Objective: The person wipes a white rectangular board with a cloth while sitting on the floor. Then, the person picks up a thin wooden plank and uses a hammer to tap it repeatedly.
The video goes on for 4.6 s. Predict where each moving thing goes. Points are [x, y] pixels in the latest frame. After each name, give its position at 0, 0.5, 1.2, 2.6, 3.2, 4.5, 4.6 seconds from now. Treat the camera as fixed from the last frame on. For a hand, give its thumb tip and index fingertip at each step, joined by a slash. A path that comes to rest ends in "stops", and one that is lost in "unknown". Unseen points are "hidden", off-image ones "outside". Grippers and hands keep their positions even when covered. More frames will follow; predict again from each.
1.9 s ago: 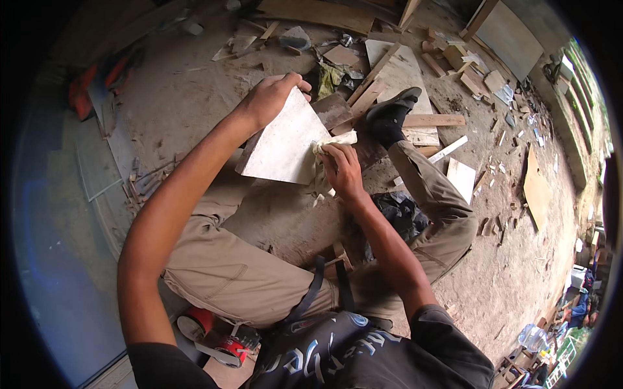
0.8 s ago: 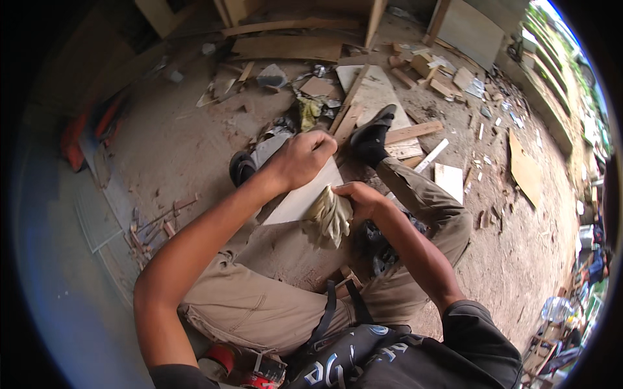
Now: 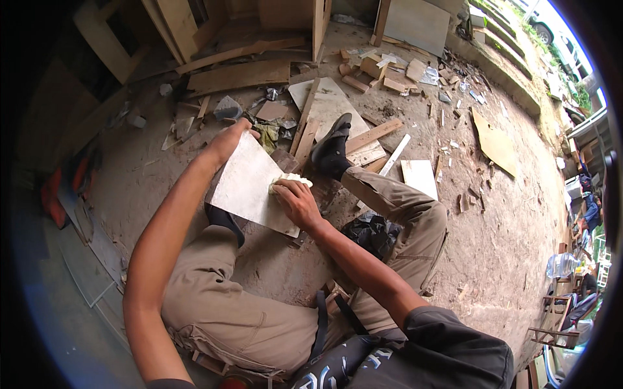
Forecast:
white rectangular board: [251, 187] [253, 188] [248, 201] [254, 198] [249, 193] [249, 203] [251, 201]
cream wiping cloth: [291, 183] [292, 181] [274, 203] [272, 216] [282, 223] [293, 209] [297, 210]
left hand: [249, 123]/[261, 139] [247, 124]/[260, 140] [238, 138]/[252, 152] [255, 134]/[266, 148] [240, 134]/[250, 149] [230, 147]/[245, 161] [231, 146]/[246, 160]
right hand: [287, 202]/[276, 187] [288, 183]/[290, 175] [276, 196]/[280, 190] [290, 198]/[291, 192] [285, 213]/[287, 211] [288, 201]/[289, 202] [289, 204]/[291, 204]

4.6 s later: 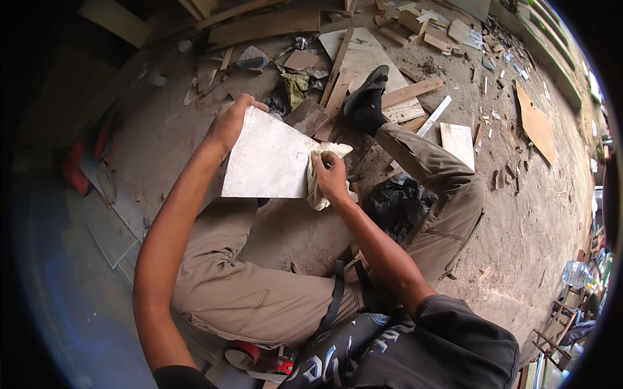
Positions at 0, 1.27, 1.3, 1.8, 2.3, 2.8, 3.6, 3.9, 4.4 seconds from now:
white rectangular board: [271, 159] [273, 160] [273, 161] [275, 162] [272, 164] [274, 162] [280, 164] [285, 164] [287, 162]
cream wiping cloth: [320, 172] [353, 189] stops
left hand: [247, 99]/[265, 113] [246, 99]/[263, 113] [246, 99]/[263, 112] [258, 95]/[274, 111] [239, 103]/[257, 116] [239, 102]/[258, 114] [250, 103]/[269, 114] [269, 101]/[284, 116] [276, 100]/[291, 116]
right hand: [314, 160]/[316, 160] [299, 161]/[303, 158] [299, 160]/[302, 159] [303, 149]/[309, 160] [346, 137]/[349, 138] [328, 178]/[333, 172] [340, 164]/[339, 172] [344, 163]/[340, 170] [338, 162]/[337, 170]

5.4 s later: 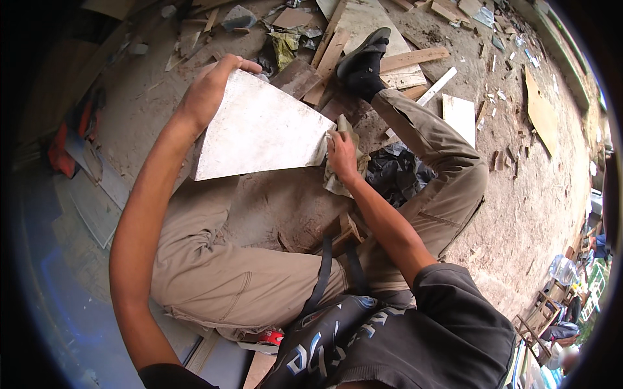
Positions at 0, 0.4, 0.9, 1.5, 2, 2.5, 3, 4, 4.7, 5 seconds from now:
white rectangular board: [261, 130] [261, 129] [264, 128] [263, 132] [262, 129] [253, 124] [250, 134] [263, 156] stops
cream wiping cloth: [344, 168] [344, 168] [344, 168] [344, 168] [344, 168] [344, 168] [358, 163] [368, 143] [377, 133] [380, 130]
left hand: [237, 57]/[258, 71] [237, 58]/[257, 70] [237, 55]/[257, 67] [245, 58]/[266, 71] [242, 57]/[262, 70] [212, 56]/[232, 70] [189, 75]/[210, 88] [211, 101]/[235, 106] [201, 108]/[229, 109] [200, 105]/[228, 108]
right hand: [330, 141]/[331, 135] [324, 154]/[325, 137] [327, 140]/[325, 139] [342, 113]/[333, 113] [327, 157]/[331, 157] [342, 150]/[358, 133] [352, 127]/[355, 128] [298, 127]/[299, 122] [315, 126]/[315, 124] [311, 126]/[312, 125]

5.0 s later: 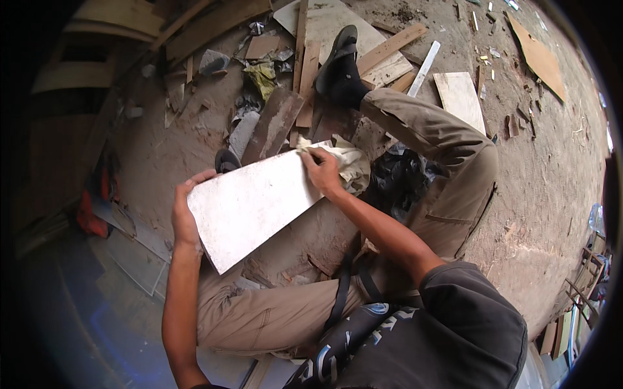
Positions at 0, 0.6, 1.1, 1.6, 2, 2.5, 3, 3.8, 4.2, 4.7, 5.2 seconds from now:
white rectangular board: [255, 203] [254, 210] [252, 210] [260, 199] [246, 194] [248, 192] [251, 192] [253, 194] [250, 195] [252, 194] [256, 202]
cream wiping cloth: [346, 163] [323, 162] [327, 161] [353, 156] [340, 155] [345, 154] [350, 158] [352, 165] [343, 161] [348, 156] [341, 165]
left hand: [188, 181]/[214, 172] [194, 186]/[221, 176] [188, 182]/[214, 171] [184, 179]/[207, 167] [170, 173]/[192, 166] [171, 165]/[193, 157] [174, 169]/[197, 161] [175, 173]/[197, 165] [174, 175]/[197, 166] [173, 177]/[195, 170] [181, 192]/[203, 183]
right hand: [306, 154]/[307, 151] [276, 164]/[276, 159] [288, 169]/[284, 157] [328, 151]/[328, 149] [319, 148]/[320, 145] [326, 151]/[327, 147] [328, 161]/[329, 157] [323, 152]/[324, 149] [318, 160]/[318, 156] [321, 145]/[320, 142] [328, 175]/[328, 173]

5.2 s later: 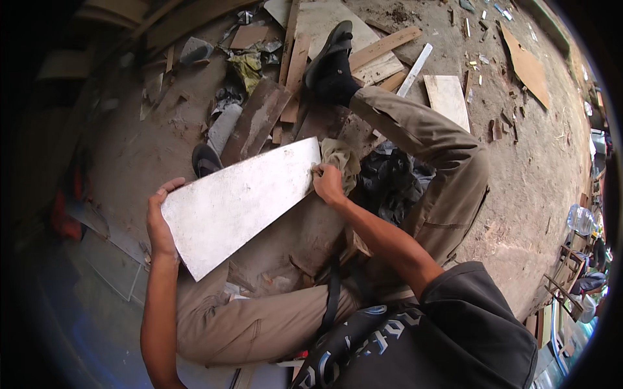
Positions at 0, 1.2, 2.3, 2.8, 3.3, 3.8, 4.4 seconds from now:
white rectangular board: [242, 201] [240, 204] [244, 209] [247, 212] [244, 211] [242, 217] [243, 219]
cream wiping cloth: [340, 162] [331, 173] [323, 172] [335, 166] [334, 168] [325, 172] [325, 169]
left hand: [159, 190]/[183, 180] [156, 185]/[178, 177] [161, 193]/[188, 185] [166, 194]/[196, 182] [167, 195]/[196, 184] [168, 199]/[197, 187] [171, 198]/[200, 187]
right hand: [313, 172]/[313, 170] [297, 190]/[298, 186] [270, 175]/[271, 168] [296, 158]/[297, 153] [292, 164]/[290, 157] [279, 163]/[279, 156] [278, 163]/[278, 157]

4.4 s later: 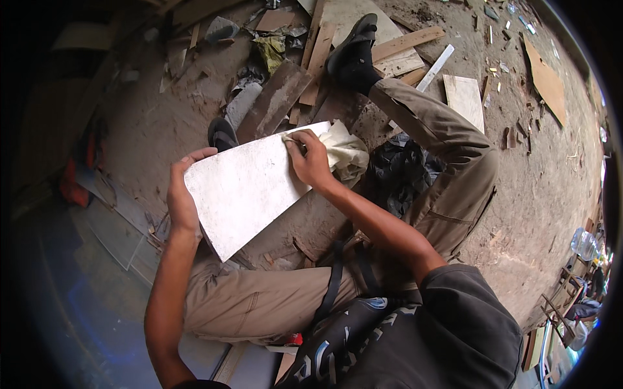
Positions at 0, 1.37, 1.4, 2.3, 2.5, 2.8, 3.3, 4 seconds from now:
white rectangular board: [255, 185] [255, 185] [254, 184] [249, 162] [246, 174] [248, 175] [243, 160] [251, 161]
cream wiping cloth: [341, 151] [318, 156] [321, 154] [288, 178] [335, 160] [292, 160] [345, 145] [345, 146]
left hand: [185, 155]/[217, 149] [190, 150]/[217, 141] [190, 148]/[217, 141] [165, 118]/[215, 108] [169, 126]/[215, 113] [164, 126]/[216, 115] [188, 122]/[193, 141] [193, 117]/[208, 131]
right hand: [295, 139]/[296, 134] [276, 190]/[276, 183] [287, 180]/[288, 175] [208, 177]/[204, 169] [283, 132]/[282, 128] [214, 154]/[211, 145] [318, 133]/[321, 130] [313, 124]/[315, 123]

